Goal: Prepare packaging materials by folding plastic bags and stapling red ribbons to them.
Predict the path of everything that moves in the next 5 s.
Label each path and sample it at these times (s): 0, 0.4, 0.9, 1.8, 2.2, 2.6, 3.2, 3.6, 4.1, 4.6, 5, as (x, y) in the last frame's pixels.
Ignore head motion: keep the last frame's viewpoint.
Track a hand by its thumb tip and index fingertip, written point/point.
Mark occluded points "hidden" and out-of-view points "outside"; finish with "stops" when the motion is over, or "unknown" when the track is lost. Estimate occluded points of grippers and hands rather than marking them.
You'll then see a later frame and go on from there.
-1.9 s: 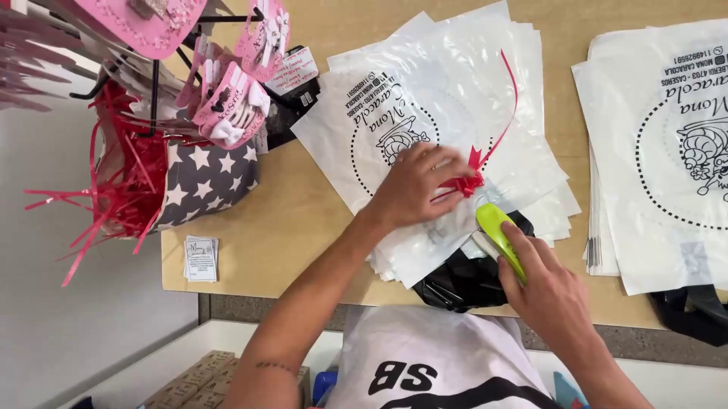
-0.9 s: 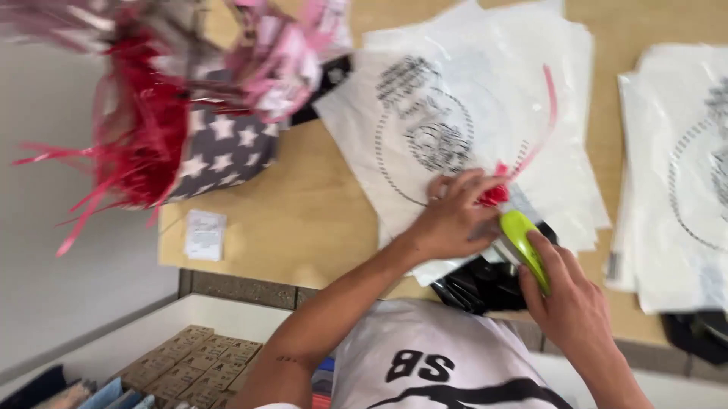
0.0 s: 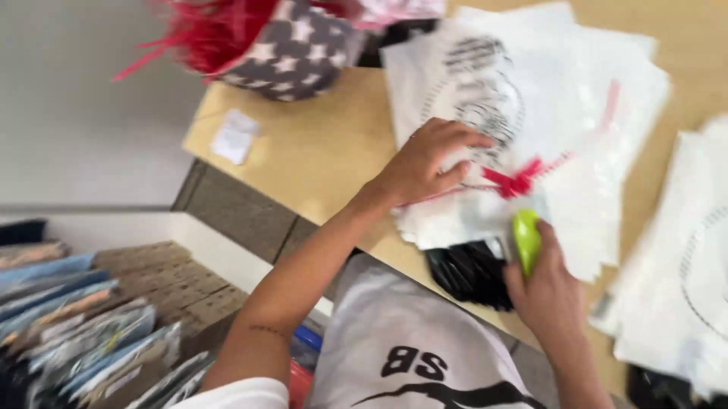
lime green stapler: (526, 241) (523, 241) (513, 233) stops
red ribbon bow: (515, 183) (515, 195) (511, 198) (509, 192) (516, 198) (510, 194) (506, 203) (508, 205) (508, 201) (503, 199) (498, 200)
white printed plastic bag: (478, 131) (479, 133) (469, 129) (463, 127) (464, 130) (463, 126) (463, 128) (459, 129) stops
left hand: (471, 167)/(494, 143) (505, 201)/(523, 190) (503, 207)/(504, 200) (491, 207)/(504, 193) (501, 206)/(516, 193) (493, 192)/(502, 194) (510, 197)/(513, 193) (498, 212)/(509, 201) (492, 215)/(480, 202) (492, 215)/(501, 203) (490, 217)/(506, 201)
right hand: (512, 262)/(539, 221) (512, 261)/(536, 222) (501, 252)/(527, 216) stops

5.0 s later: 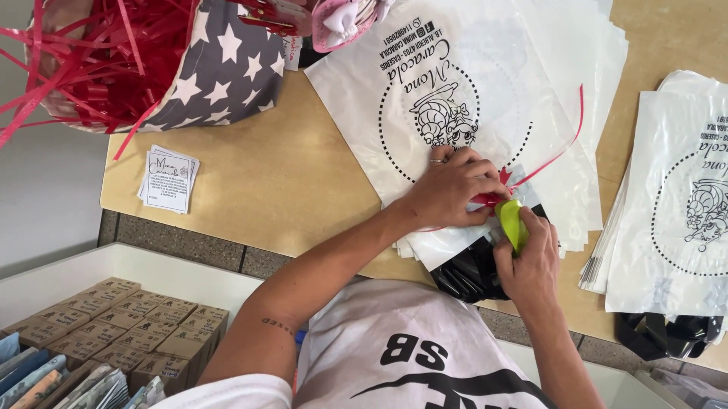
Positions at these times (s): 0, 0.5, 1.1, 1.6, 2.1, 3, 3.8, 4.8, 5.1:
lime green stapler: (512, 226) (509, 227) (508, 225) (510, 227) (507, 225) (505, 223) (502, 222) (502, 231) (597, 255)
left hand: (488, 213)/(501, 193) (480, 215)/(500, 195) (485, 212)/(497, 200) (486, 211)/(490, 200) (482, 213)/(504, 195) (482, 216)/(503, 198) (480, 214)/(505, 197) (475, 227)/(499, 193) (469, 228)/(484, 212)
right hand: (506, 241)/(524, 213) (505, 239)/(514, 212) (505, 238)/(510, 210) (504, 241)/(514, 210) (503, 238)/(511, 210) (502, 239)/(508, 212) (491, 235)/(508, 212) (493, 242)/(510, 218) (587, 265)/(600, 236)

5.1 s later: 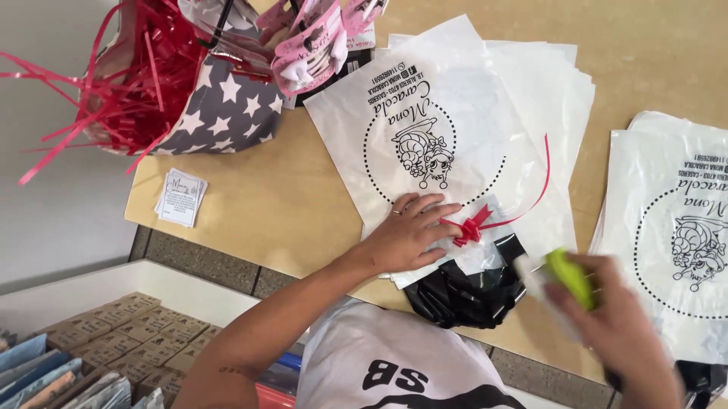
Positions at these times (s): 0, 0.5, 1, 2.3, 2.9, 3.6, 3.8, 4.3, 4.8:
lime green stapler: (566, 282) (620, 166) (624, 172) stops
red ribbon bow: (470, 229) (469, 235) (478, 240) (420, 234) (456, 269) (508, 318) (613, 318) (725, 353) outside
white printed plastic bag: (425, 159) (428, 143) (422, 147) (415, 161) (423, 159) (440, 193) (543, 195) (659, 238) (618, 222)
left hand: (444, 251)/(457, 236) (466, 295)/(451, 281) (459, 271)/(462, 261) (373, 297)/(359, 302) (424, 285)/(437, 252) (517, 388)/outside (591, 397)/outside (663, 393)/(679, 408) (633, 353)/(661, 315)
right hand: (551, 290)/(568, 263) (603, 173)/(631, 140) (516, 284)/(523, 233) (476, 241)/(486, 240) (472, 294)/(502, 291) outside/(717, 253) outside outside outside

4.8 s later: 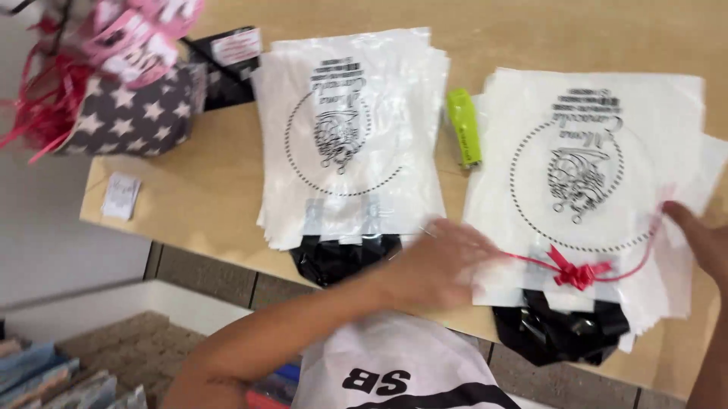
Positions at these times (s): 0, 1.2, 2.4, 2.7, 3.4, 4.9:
lime green stapler: (464, 128) (464, 128) (464, 128) (464, 128) (464, 128) (390, 235)
red ribbon bow: hidden hidden hidden hidden (379, 185) (349, 163)
left hand: (479, 294)/(511, 258) outside unknown
right hand: (666, 203)/(691, 220) (477, 150)/(495, 152) (366, 242)/(366, 230) (345, 247)/(341, 226) (377, 195)/(375, 169) (387, 251)/(410, 250)

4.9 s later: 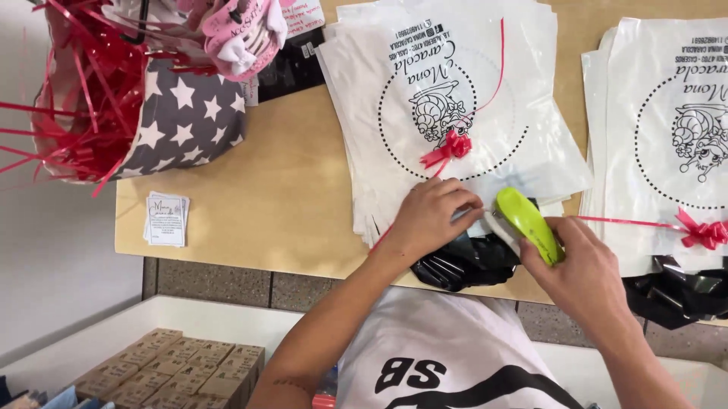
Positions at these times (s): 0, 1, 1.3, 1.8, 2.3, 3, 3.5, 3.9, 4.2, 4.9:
lime green stapler: (527, 225) (505, 215) (503, 206) (504, 202) (498, 197) (490, 186) (494, 188) (489, 188) (484, 186) (478, 188)
red ribbon bow: (453, 148) (464, 174) (455, 155) (465, 168) (476, 171) (466, 165) (467, 158) (465, 161) (468, 164) (465, 170)
white printed plastic bag: (441, 123) (430, 108) (436, 102) (441, 106) (443, 98) (430, 93) (428, 89) (427, 92) (425, 94) (420, 97)
left hand: (483, 211)/(475, 208) (458, 174)/(478, 154) (447, 171)/(451, 144) (452, 173)/(474, 154) (471, 188)/(481, 162) (459, 168)/(465, 158) (460, 164)/(464, 156) (461, 167)/(464, 162) (466, 170)/(470, 161) (462, 167)/(464, 159)
right hand: (523, 243)/(541, 237) (492, 234)/(521, 206) (487, 217)/(507, 179) (495, 211)/(509, 170) (483, 206)/(506, 186) (478, 196)/(499, 179) (475, 182)/(489, 159) (475, 200)/(498, 166) (473, 197)/(490, 172) (471, 200)/(483, 174)

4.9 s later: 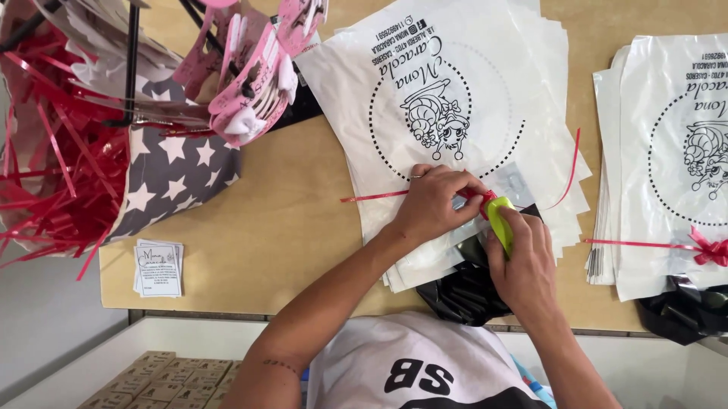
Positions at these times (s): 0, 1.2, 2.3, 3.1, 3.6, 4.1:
lime green stapler: (500, 224) (496, 227) (485, 229) (549, 128) (343, 86) (343, 86)
red ribbon bow: (482, 201) (477, 201) (477, 196) (434, 217) (282, 241) (481, 294)
white printed plastic bag: (436, 131) (437, 130) (440, 130) (386, 137) (255, 216) (455, 206)
left hand: (480, 199)/(482, 190) (475, 198)/(476, 191) (478, 217)/(489, 204) (436, 243)/(428, 243) (272, 275)/(263, 279) unknown
right hand: (492, 234)/(505, 208) (485, 235)/(494, 212) (483, 235)/(494, 218) (574, 140)/(586, 107) (372, 176)/(373, 147) (539, 226)/(522, 216)

